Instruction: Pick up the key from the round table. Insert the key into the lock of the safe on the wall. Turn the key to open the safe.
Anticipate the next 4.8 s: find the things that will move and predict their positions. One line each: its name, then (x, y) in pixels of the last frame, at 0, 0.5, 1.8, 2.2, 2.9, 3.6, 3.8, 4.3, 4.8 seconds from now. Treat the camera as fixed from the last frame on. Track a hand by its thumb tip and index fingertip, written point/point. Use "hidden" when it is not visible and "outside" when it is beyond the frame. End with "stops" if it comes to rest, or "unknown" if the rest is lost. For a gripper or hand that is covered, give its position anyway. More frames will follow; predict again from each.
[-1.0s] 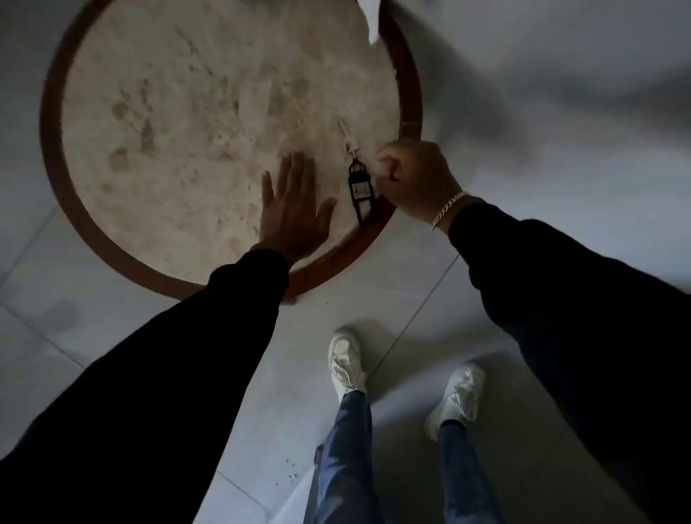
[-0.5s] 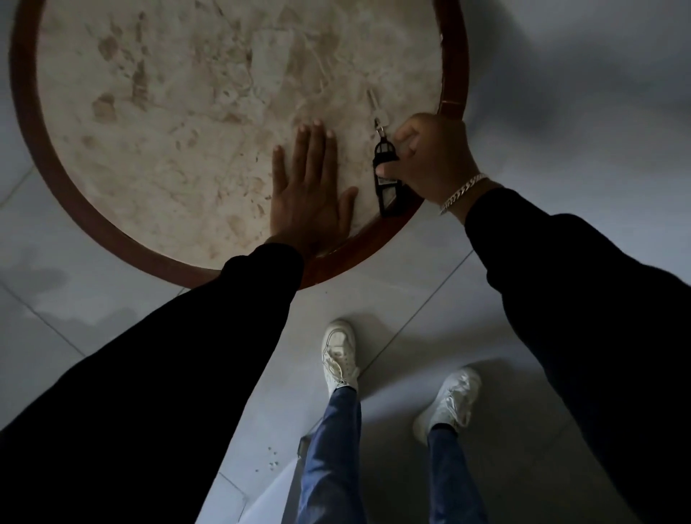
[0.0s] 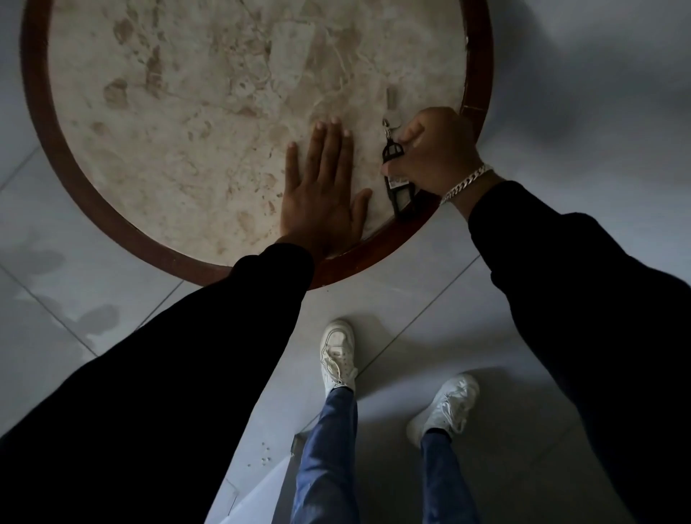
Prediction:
right hand: (378, 166)/(402, 143) (397, 139)/(395, 128) unknown

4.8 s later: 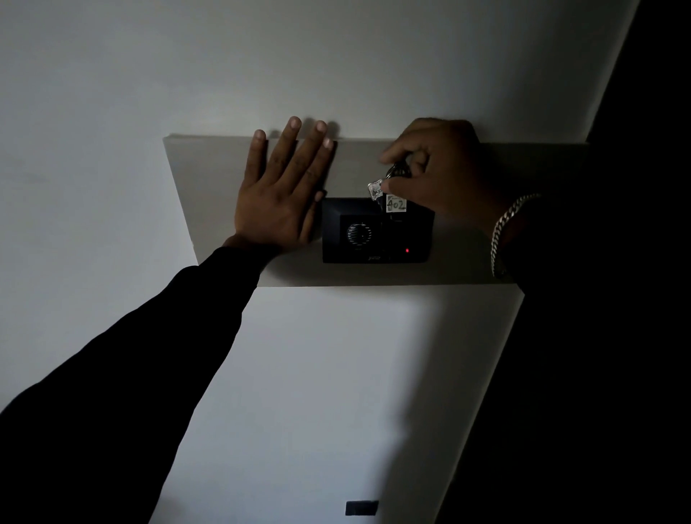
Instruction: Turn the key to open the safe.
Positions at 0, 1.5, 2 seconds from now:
right hand: (386, 178)/(387, 159) (395, 174)/(397, 171) (391, 187)/(393, 174)

